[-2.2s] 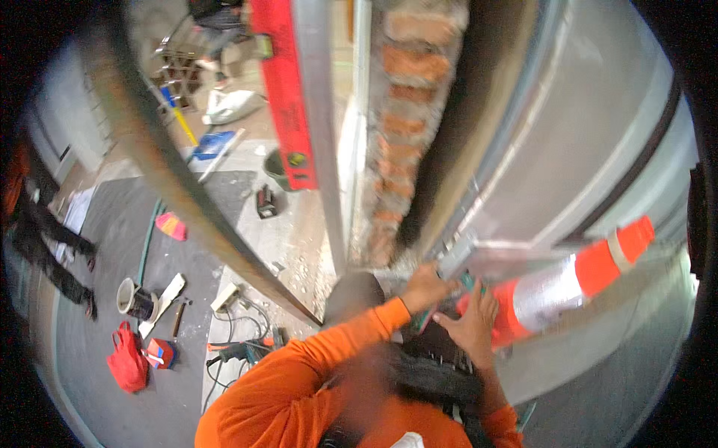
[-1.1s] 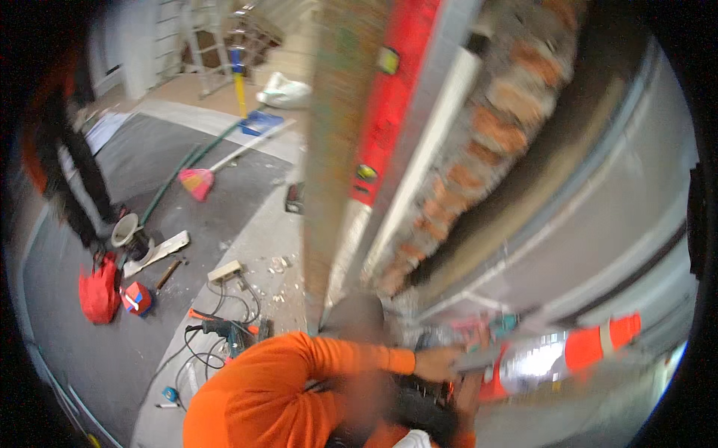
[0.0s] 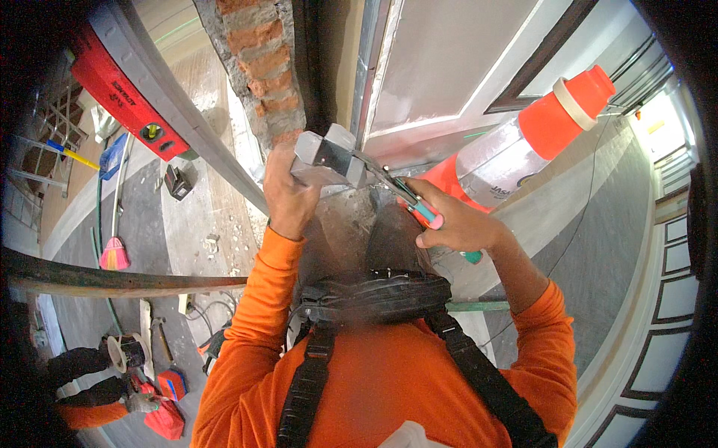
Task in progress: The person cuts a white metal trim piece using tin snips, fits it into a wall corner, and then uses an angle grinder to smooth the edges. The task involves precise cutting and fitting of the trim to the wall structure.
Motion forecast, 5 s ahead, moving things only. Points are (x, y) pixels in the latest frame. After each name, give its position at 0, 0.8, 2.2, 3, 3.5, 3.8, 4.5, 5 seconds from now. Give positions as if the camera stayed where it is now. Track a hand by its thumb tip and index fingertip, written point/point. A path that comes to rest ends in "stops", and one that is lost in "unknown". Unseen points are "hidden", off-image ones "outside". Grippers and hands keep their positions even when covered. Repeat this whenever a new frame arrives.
silver-white metal trim piece with tabbed ends: (320, 164) (319, 167) (322, 162) (330, 164) (364, 179) (371, 179) (304, 187) (322, 179)
tin snips with teal and pink handles: (415, 204) (409, 185) (421, 188) (414, 193) (415, 142) (421, 138) (407, 226) (428, 148)
left hand: (316, 167)/(301, 141) (318, 175)/(307, 147) (319, 167)/(305, 138) (354, 183)/(334, 156) (392, 201)/(375, 178) (397, 200)/(381, 181) (297, 155)/(307, 153) (317, 158)/(325, 139)
right hand: (421, 244)/(402, 180) (425, 215)/(396, 162) (437, 229)/(396, 164) (390, 214)/(389, 196) (391, 165)/(384, 154) (391, 166)/(392, 161) (395, 240)/(400, 228) (435, 168)/(454, 128)

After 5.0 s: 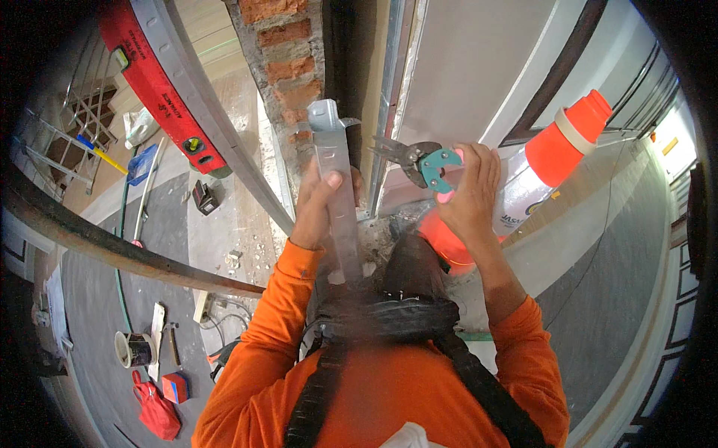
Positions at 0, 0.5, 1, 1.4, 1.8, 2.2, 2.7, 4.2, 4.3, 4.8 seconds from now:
silver-white metal trim piece with tabbed ends: (339, 193) (347, 184) (360, 184) (344, 193) (345, 195) (344, 196) (344, 204) (306, 183) (305, 162) (333, 184)
tin snips with teal and pink handles: (438, 167) (441, 143) (447, 105) (443, 107) (447, 109) (445, 106) (439, 102) (457, 143) (445, 201) (456, 239)
left hand: (335, 172)/(343, 157) (349, 149)/(356, 145) (371, 109)/(376, 126) (370, 115)/(372, 129) (371, 118)/(372, 133) (367, 124)/(367, 140) (368, 140)/(371, 147) (292, 119)/(306, 127) (283, 112)/(298, 116) (275, 127)/(307, 130)
right hand: (445, 186)/(460, 146) (449, 159)/(472, 120) (456, 134)/(472, 88) (456, 131)/(463, 85) (456, 127)/(470, 105) (454, 127)/(464, 95) (447, 120)/(458, 85) (461, 190)/(448, 153) (455, 233)/(446, 204) (450, 252)/(467, 218)

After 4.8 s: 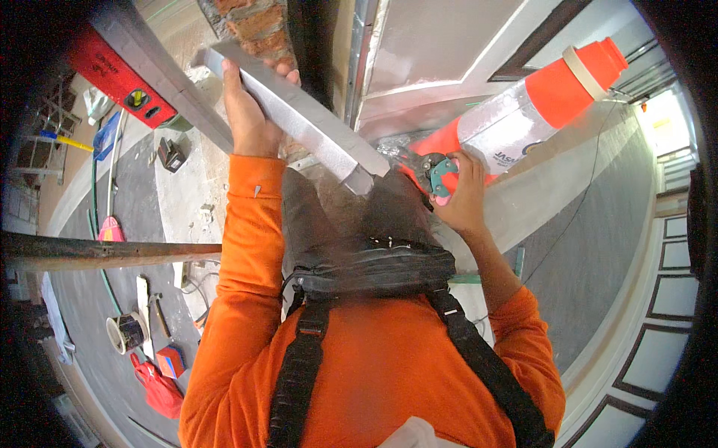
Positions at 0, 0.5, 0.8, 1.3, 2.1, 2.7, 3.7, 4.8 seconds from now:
silver-white metal trim piece with tabbed ends: (297, 118) (319, 115) (317, 112) (314, 115) (316, 111) (315, 118) (288, 188) (286, 207)
tin snips with teal and pink handles: (441, 176) (444, 135) (431, 133) (414, 126) (408, 118) (405, 126) (343, 202) hidden
left hand: (226, 63)/(264, 61) (268, 107)/(293, 99) (269, 106)/(290, 96) (281, 98)/(293, 94) (286, 95)/(295, 89) (281, 97)/(289, 91) (252, 155)/(269, 156) (287, 208)/(268, 197)
right hand: (434, 190)/(453, 153) (433, 155)/(465, 113) (427, 157)/(450, 109) (421, 147)/(437, 100) (412, 137)/(430, 102) (412, 145)/(422, 113) (339, 189)/(334, 194) (319, 141)/(320, 132)

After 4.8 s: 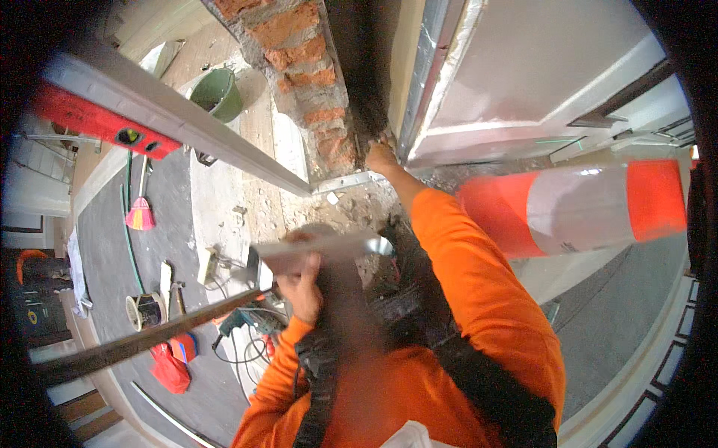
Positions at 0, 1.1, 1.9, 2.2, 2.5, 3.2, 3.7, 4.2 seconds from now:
silver-white metal trim piece with tabbed ends: (314, 253) (321, 219) (333, 161) (325, 132) (322, 108) (338, 99) (297, 38) (288, 26)
thin brown scrap strip: (374, 134) (501, 275) hidden hidden hidden hidden hidden hidden
left hand: (314, 258)/(296, 237) (325, 218)/(310, 204) (292, 150)/(307, 148) (269, 125)/(297, 118) (266, 105)/(292, 94) (278, 109)/(288, 89) (317, 298)/(326, 275) (217, 202)/(202, 174)
right hand: (366, 158)/(369, 147) (545, 283)/(540, 281) (404, 222)/(398, 194) (399, 136)/(387, 122) (402, 102)/(388, 94) (420, 87)/(411, 76) (339, 15)/outside (304, 1)/outside

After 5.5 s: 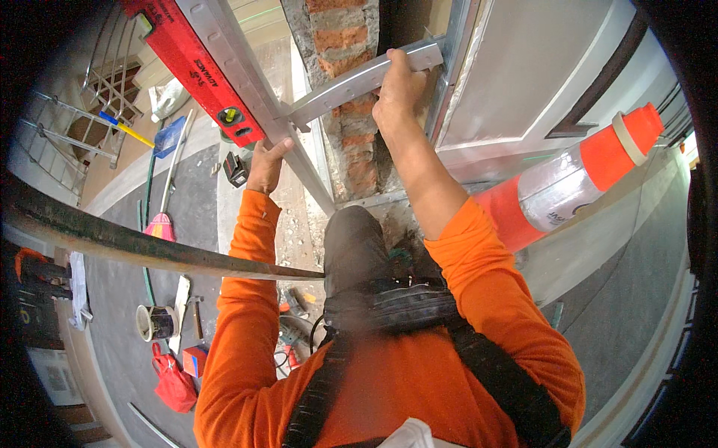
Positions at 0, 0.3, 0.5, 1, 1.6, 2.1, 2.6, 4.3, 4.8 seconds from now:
silver-white metal trim piece with tabbed ends: (361, 81) (358, 81) (360, 73) (348, 65) (360, 71) (351, 66) (374, 113) (345, 171) (354, 168)
tin snips with teal and pink handles: (399, 259) (399, 259) (399, 259) (399, 259) (399, 259) (399, 259) (399, 259) (391, 261) (414, 224)
left hand: (289, 141)/(283, 126) (287, 139)/(284, 124) (287, 138)/(282, 125) (284, 134)/(276, 117) (281, 133)/(274, 117) (282, 131)/(271, 113) (257, 231)/(260, 234) (342, 147)/(345, 147) (349, 145)/(359, 146)
right hand: (391, 50)/(403, 55) (391, 48)/(411, 58) (385, 40)/(407, 49) (412, 47)/(405, 67) (397, 43)/(407, 50) (395, 49)/(399, 56) (362, 109)/(396, 92) (397, 285)/(400, 273) (420, 249)/(418, 228)

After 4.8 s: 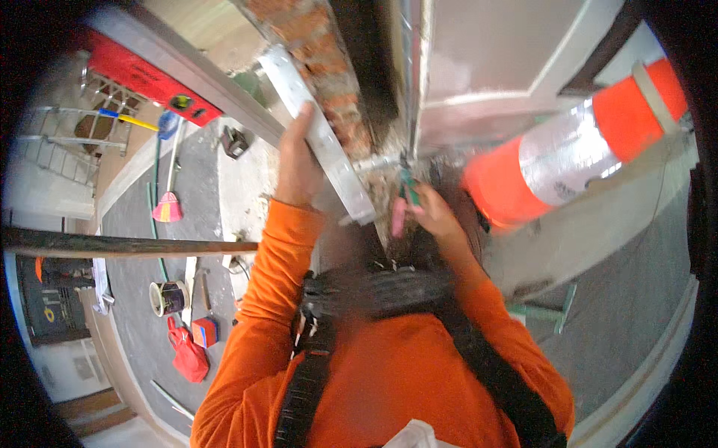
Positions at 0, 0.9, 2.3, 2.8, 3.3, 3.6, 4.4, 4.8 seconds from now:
silver-white metal trim piece with tabbed ends: (317, 132) (358, 127) (392, 176) (398, 192) (390, 191) (388, 192) (381, 200) (375, 206)
tin snips with teal and pink handles: (408, 188) (448, 226) (492, 231) (482, 210) (475, 205) (476, 203) (473, 207) (469, 211)
left hand: (306, 108)/(324, 108) (365, 138)/(367, 122) (393, 189)/(399, 184) (397, 210)/(399, 196) (390, 210)/(389, 195) (389, 210)/(388, 193) (386, 216)/(392, 190) (378, 225)/(390, 208)
right hand: (415, 216)/(414, 193) (428, 240)/(475, 219) (478, 272)/(480, 242) (479, 266)/(486, 213) (473, 260)/(481, 201) (474, 256)/(481, 201) (465, 247)/(479, 216) (464, 252)/(472, 207)

